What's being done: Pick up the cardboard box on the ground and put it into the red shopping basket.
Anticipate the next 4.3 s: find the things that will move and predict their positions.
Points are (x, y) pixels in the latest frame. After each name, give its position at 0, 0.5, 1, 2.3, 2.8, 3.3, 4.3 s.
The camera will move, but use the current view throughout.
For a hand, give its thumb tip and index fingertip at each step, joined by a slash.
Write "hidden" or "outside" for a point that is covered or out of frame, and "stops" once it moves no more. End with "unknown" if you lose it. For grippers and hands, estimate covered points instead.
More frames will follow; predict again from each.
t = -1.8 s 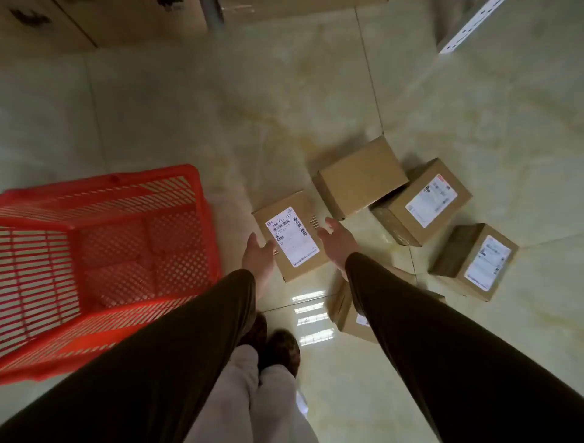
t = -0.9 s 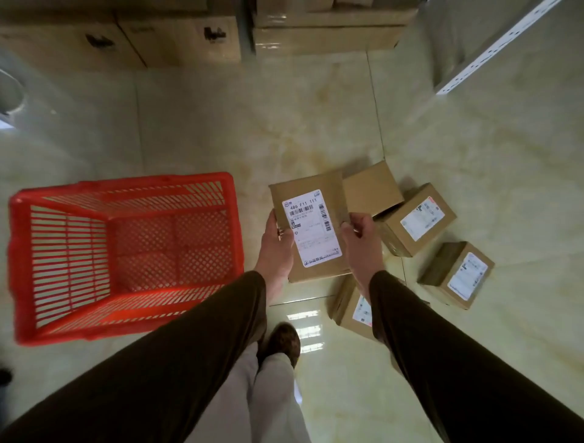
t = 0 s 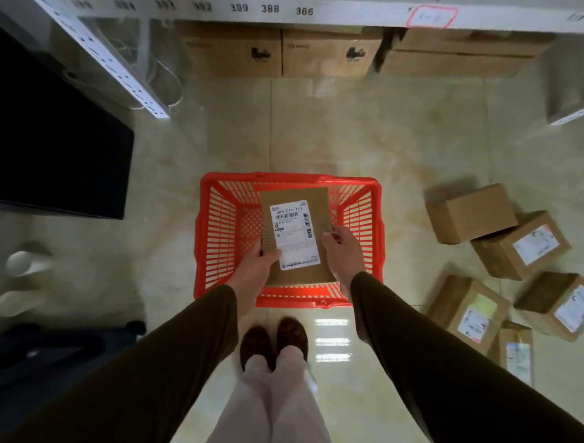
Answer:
cardboard box with white shipping label: (296, 236) (268, 239) (272, 238) (257, 231) (254, 228) (249, 220) (249, 220)
left hand: (280, 250)/(278, 229) (243, 245)/(246, 224) (247, 239)/(238, 219) (237, 219)/(238, 198) (239, 237)/(243, 211) (274, 269)/(270, 245) (476, 284)/(466, 264)
right hand: (325, 231)/(323, 226) (285, 237)/(310, 207) (292, 245)/(303, 245) (272, 260)/(272, 259) (282, 261)/(281, 256) (326, 284)/(329, 269) (513, 291)/(507, 284)

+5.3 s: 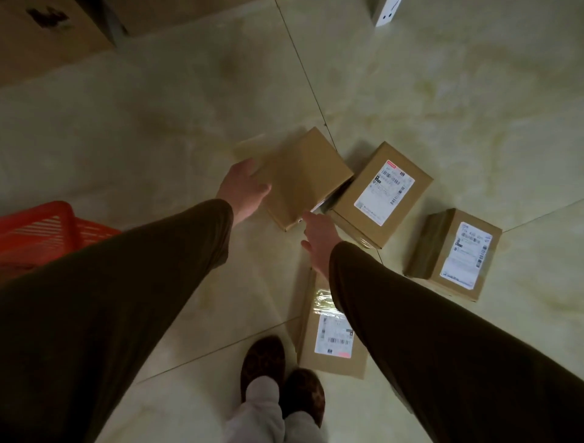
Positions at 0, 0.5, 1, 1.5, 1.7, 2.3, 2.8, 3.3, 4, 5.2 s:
plain brown cardboard box: (302, 176) (294, 172) (245, 199) (49, 323) outside outside outside outside (28, 311) (48, 301)
left hand: (268, 182)/(258, 162) (266, 189)/(257, 177) (211, 267)/(186, 247) outside outside outside outside outside outside outside
right hand: (303, 216)/(308, 220) (301, 206)/(309, 195) (294, 253)/(294, 227) (87, 414)/(107, 355) outside/(8, 403) outside outside outside/(18, 344) (43, 339)/(78, 329) (36, 352)/(61, 337)

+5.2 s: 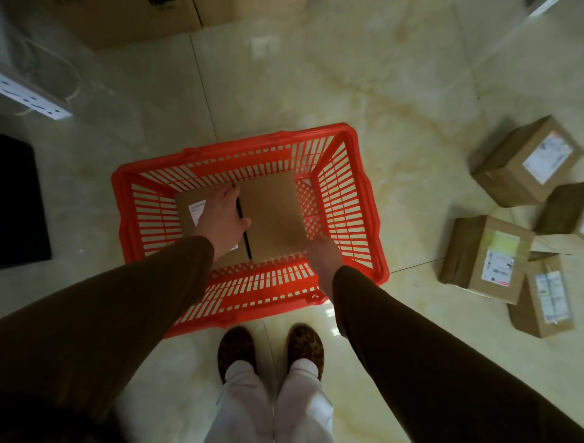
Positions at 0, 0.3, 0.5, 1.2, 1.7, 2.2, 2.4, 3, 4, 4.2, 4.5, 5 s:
slim cardboard box with taped-over label: (546, 296) (546, 296) (546, 296) (546, 296) (546, 296) (546, 296) (546, 296) (562, 295) (564, 294) (518, 293) (429, 281) (328, 244)
left hand: (250, 216)/(237, 184) (289, 227)/(275, 199) (346, 238)/(328, 207) (582, 309)/(546, 273) outside outside outside/(561, 282) (562, 293)/(539, 278) outside/(485, 266) (536, 294)/(486, 281) (442, 284)/(381, 268) (345, 247)/(293, 229)
right hand: (305, 244)/(305, 239) (353, 233)/(357, 218) (419, 248)/(433, 231) outside outside outside outside outside/(572, 282) outside (562, 278)/(549, 254) (472, 270)/(464, 243) (360, 247)/(359, 223)

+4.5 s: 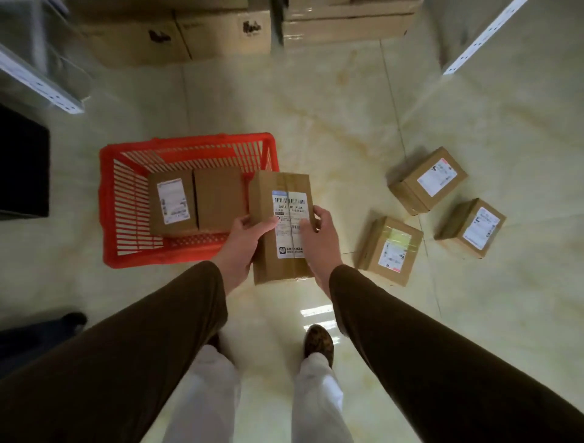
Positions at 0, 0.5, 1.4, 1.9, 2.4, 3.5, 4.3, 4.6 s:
slim cardboard box with taped-over label: (284, 226) (227, 199) (248, 192) (250, 194) stops
left hand: (279, 221)/(260, 219) (229, 196)/(209, 190) (247, 206)/(242, 189) (251, 209)/(237, 183) (247, 209)/(238, 184) (354, 248)/(350, 238) (409, 244)/(397, 236) (405, 247)/(389, 235)
right hand: (305, 218)/(311, 206) (247, 203)/(254, 191) (261, 201)/(262, 193) (250, 201)/(267, 191) (255, 203)/(262, 190) (403, 271)/(399, 266) (457, 253)/(444, 254) (441, 258)/(438, 256)

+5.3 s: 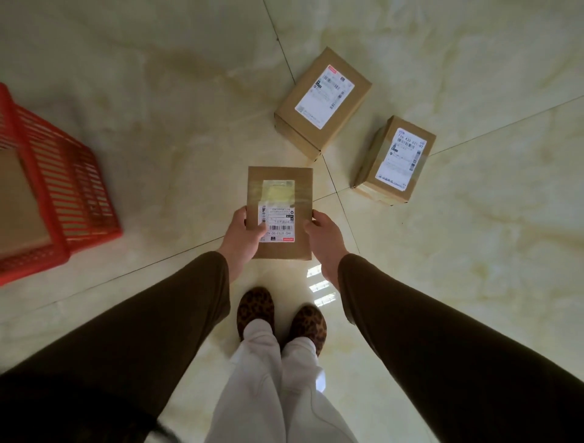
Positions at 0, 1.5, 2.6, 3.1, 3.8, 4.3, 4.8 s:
cardboard box with yellow tape: (279, 212) outside outside outside outside stops
left hand: (264, 226)/(254, 210) outside outside outside outside outside outside
right hand: (308, 225)/(302, 215) outside outside outside outside outside outside

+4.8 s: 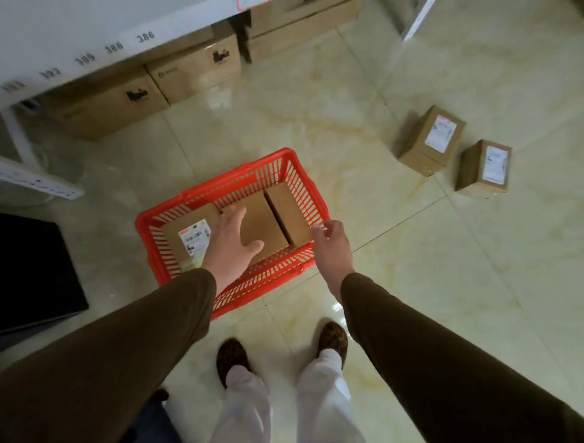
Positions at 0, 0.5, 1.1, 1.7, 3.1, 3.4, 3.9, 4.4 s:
cardboard box with red-marked white label: (435, 139) (435, 139) (435, 139) (435, 139) (416, 122) (375, 147) (294, 202) (273, 222)
left hand: (263, 240)/(243, 204) (402, 221)/(380, 194) (466, 167)/(443, 148) (457, 141)/(434, 131) (414, 145)/(405, 131) (376, 168)/(370, 150) (290, 228)/(274, 222) (249, 240)/(240, 230)
right hand: (318, 223)/(322, 223) (463, 206)/(461, 204) (503, 157)/(493, 161) (483, 150)/(477, 151) (461, 136)/(451, 127) (416, 157)/(405, 154) (328, 201)/(329, 191) (291, 206)/(306, 184)

